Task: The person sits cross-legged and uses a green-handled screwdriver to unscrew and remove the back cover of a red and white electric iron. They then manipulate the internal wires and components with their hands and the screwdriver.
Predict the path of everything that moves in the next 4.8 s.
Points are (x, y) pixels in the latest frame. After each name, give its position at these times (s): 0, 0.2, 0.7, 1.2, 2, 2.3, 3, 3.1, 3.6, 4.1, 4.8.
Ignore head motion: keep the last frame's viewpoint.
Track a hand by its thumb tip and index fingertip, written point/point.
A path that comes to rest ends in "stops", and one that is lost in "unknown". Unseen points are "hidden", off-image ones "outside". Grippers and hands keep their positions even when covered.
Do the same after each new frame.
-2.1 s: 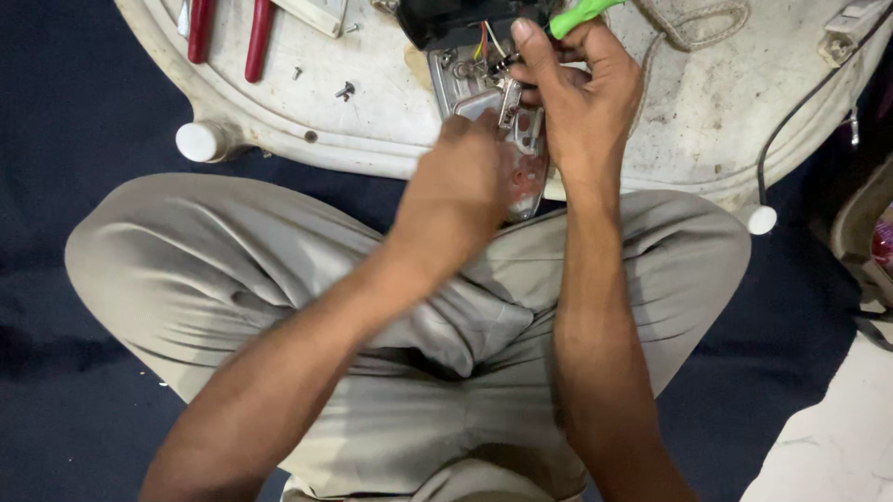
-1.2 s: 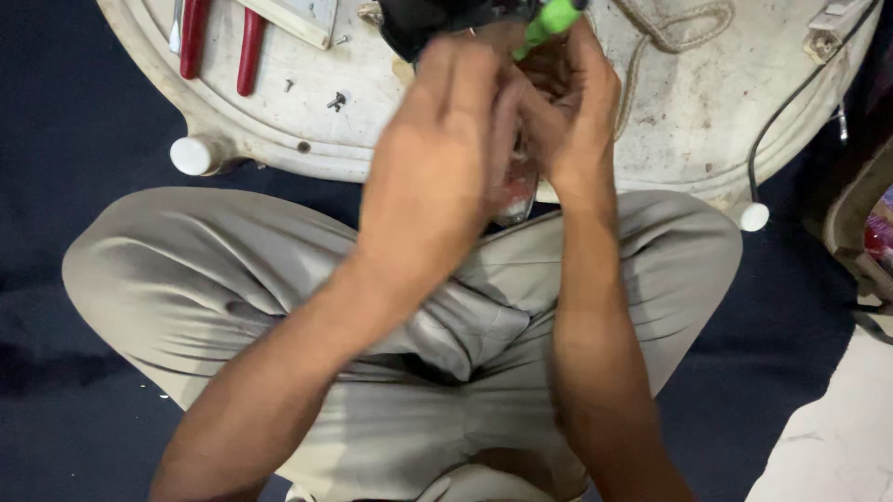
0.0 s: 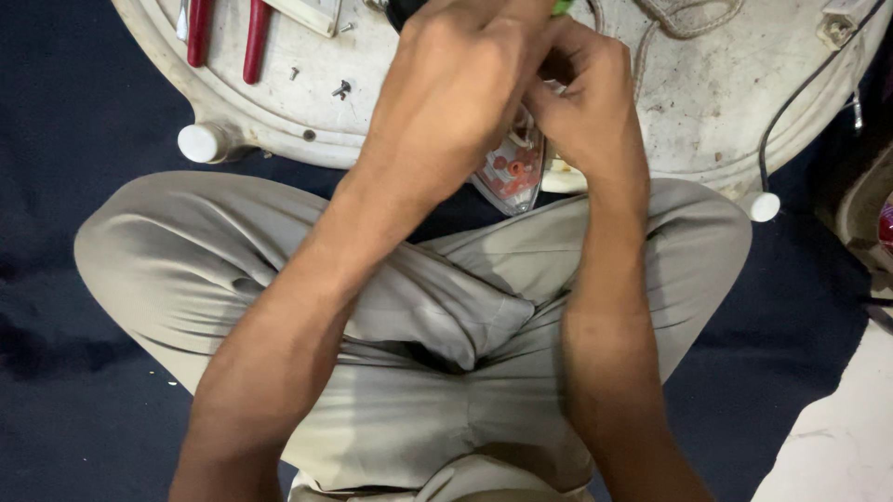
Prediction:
green-handled screwdriver: (561, 7) (545, 8) (540, 15) (542, 17) (545, 19) (544, 24) (543, 24) (544, 23) (539, 29) (556, 26) (561, 23)
metal iron soleplate: (511, 156) (508, 155) (508, 152) (509, 144) (500, 130) (502, 131) (493, 131) (492, 130) (489, 127) (492, 133) (502, 132)
left hand: (533, 54)/(546, 18) (539, 33)/(534, 1) (546, 34)/(526, 13) (541, 24)/(514, 12) (469, 65)/(474, 49) (476, 76)/(473, 50) (457, 55)/(458, 38) (457, 59)/(457, 42) (461, 129)/(458, 136) (474, 68)/(453, 64) (480, 53)/(453, 48)
right hand: (516, 74)/(516, 55) (520, 65)/(522, 55) (518, 67)/(518, 48) (529, 21)/(543, 24) (519, 28)/(533, 22) (512, 32)/(530, 19) (503, 36)/(514, 27) (503, 34)/(518, 27) (500, 41)/(516, 31) (510, 29)/(530, 19) (519, 28)/(536, 28)

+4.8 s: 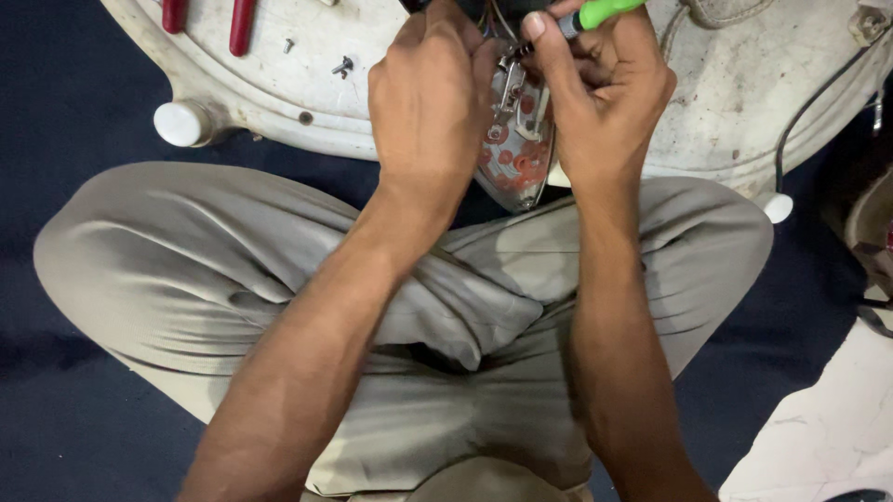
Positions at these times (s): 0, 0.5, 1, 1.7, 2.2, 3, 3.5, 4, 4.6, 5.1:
green-handled screwdriver: (587, 17) (578, 22) (555, 16) hidden hidden hidden hidden hidden outside outside
metal iron soleplate: (515, 131) (506, 129) (514, 145) (517, 162) (510, 141) (511, 144) (507, 141) (507, 136) (508, 139) (512, 143)
left hand: (493, 44)/(466, 37) (454, 80)/(459, 65) (499, 47)/(501, 26) (552, 11)/outside outside (533, 10)/outside outside (500, 8)/outside outside outside
right hand: (541, 20)/(559, 20) (532, 27)/(553, 22) (523, 36)/(543, 17) (521, 48)/(533, 34) (511, 49)/(514, 2) (510, 57)/(505, 18) (505, 36)/(503, 14) (508, 34)/(501, 4) (507, 44)/(500, 27) (513, 37)/(520, 7)

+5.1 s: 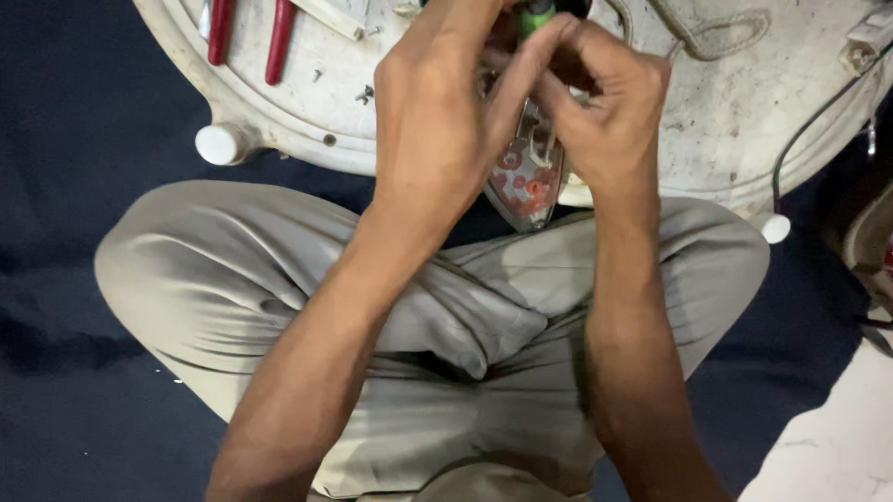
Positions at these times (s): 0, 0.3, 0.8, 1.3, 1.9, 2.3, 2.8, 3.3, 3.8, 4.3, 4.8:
green-handled screwdriver: (534, 20) (537, 18) (527, 25) (532, 23) (536, 26) (515, 28) (532, 49) hidden hidden hidden hidden
metal iron soleplate: (526, 160) (516, 153) (525, 152) (518, 151) (525, 155) (519, 145) (520, 162) (537, 177) (525, 178) stops
left hand: (553, 34)/outside (530, 44)/outside (526, 46)/outside (528, 54)/outside (537, 49)/outside (536, 42)/(500, 13) (551, 65)/(553, 7) (495, 125)/(482, 106) (496, 126)/(476, 115) (519, 118)/(526, 97) (503, 132)/(501, 110)
right hand: (528, 62)/(534, 35) (529, 62)/(528, 51) (524, 70)/(516, 44) (525, 81)/(517, 50) (525, 66)/(536, 51) (529, 84)/(520, 62) (531, 86)/(535, 45) (533, 100)/(539, 45) (546, 114)/(542, 77) (544, 117)/(540, 84) (535, 112)/(537, 78)

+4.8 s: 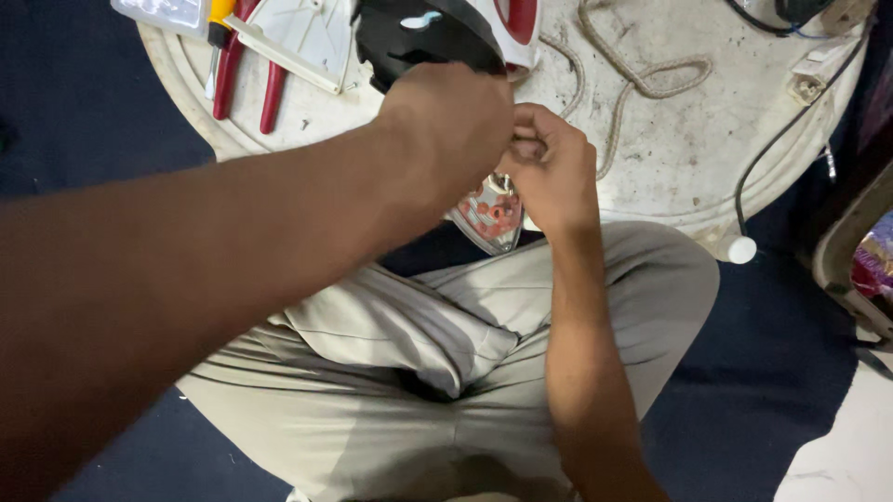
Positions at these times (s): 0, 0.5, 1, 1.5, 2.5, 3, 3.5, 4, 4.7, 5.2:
metal iron soleplate: (490, 206) (489, 202) (486, 205) (482, 206) (478, 178) (476, 164) (476, 157) (476, 150) (471, 166) hidden
left hand: (462, 168)/(461, 147) (458, 157)/(470, 126) (466, 163)/(463, 154) (460, 167)/(467, 121) (472, 148)/(471, 122) (451, 151)/(434, 145) (447, 163)/(459, 140) (426, 142)/(417, 130) (430, 166)/(424, 151) (422, 181)/(442, 143)
right hand: (497, 147)/(497, 117) (493, 142)/(497, 116) (499, 146)/(497, 110) (490, 150)/(494, 121) (457, 182)/(460, 140) (460, 178)/(459, 152) (450, 192)/(448, 149) (441, 180)/(445, 154) (413, 209)/(431, 156) (398, 219)/(415, 141)

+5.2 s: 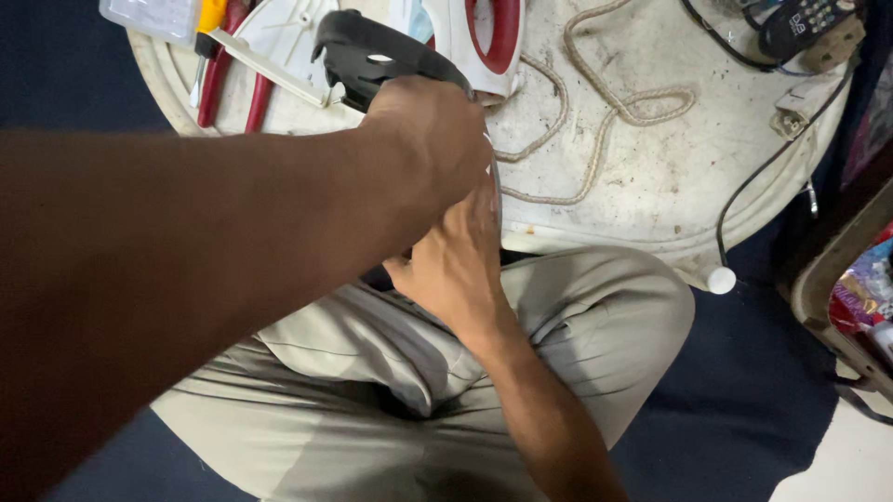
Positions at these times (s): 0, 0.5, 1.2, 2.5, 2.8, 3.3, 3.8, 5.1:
metal iron soleplate: hidden hidden (436, 182) (432, 203) (432, 205) (433, 198) (423, 193) (434, 194)
left hand: (402, 209)/(425, 172) (442, 194)/(437, 163) (405, 179)/(374, 156) (403, 173)/(420, 145) (420, 173)/(424, 153) (410, 171)/(424, 142) (406, 149)/(394, 124) (396, 141)/(385, 135)
right hand: (378, 244)/(397, 169) (374, 233)/(401, 165) (454, 161)/(448, 147) (444, 167)/(463, 151) (446, 168)/(458, 149) (452, 164)/(467, 148) (445, 166)/(457, 137) (453, 179)/(462, 154)

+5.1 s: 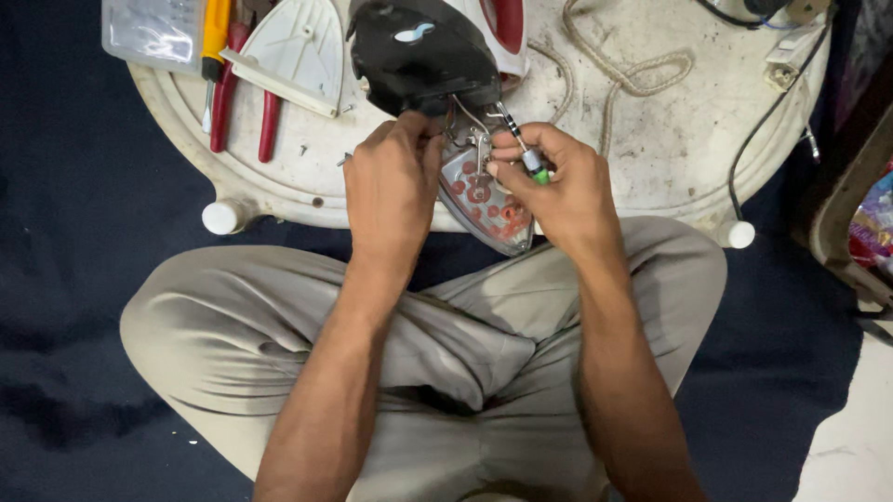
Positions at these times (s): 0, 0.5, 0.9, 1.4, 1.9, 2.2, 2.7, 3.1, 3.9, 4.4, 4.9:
green-handled screwdriver: (533, 163) (542, 145) (533, 152) (494, 171) (426, 163) (397, 120) (396, 83) (372, 83) (410, 130) (388, 49) (448, 105)
metal iron soleplate: (480, 180) (484, 171) (495, 184) (470, 151) (482, 179) (476, 178) (474, 174) (477, 177) (530, 131) (478, 135) (483, 149)
black plastic iron cover: (423, 52) (423, 52) (423, 52) (423, 52) (435, 62) (440, 55) (419, 32) (414, 23) (418, 48) outside outside
red and white iron housing: (501, 25) (501, 25) (501, 25) (501, 25) (501, 25) (501, 25) (501, 25) (501, 25) outside outside outside
left hand: (440, 135)/(429, 131) (438, 123)/(431, 114) (471, 159)/(487, 131) (502, 201)/(475, 151) (430, 173)/(416, 153) (418, 119)/(402, 111) (417, 82)/(400, 63) (390, 66)/(380, 41) (424, 139)/(411, 115) (373, 63)/(369, 35) (466, 111)/(435, 72)
right hand: (494, 164)/(499, 141) (496, 139)/(500, 121) (510, 149)/(496, 142) (502, 128)/(493, 133) (495, 90)/(515, 77) (488, 107)/(506, 103) (469, 133)/(499, 96) (484, 143)/(504, 112) (527, 117)/(580, 76) (514, 95)/(547, 76) (516, 90)/(515, 92)

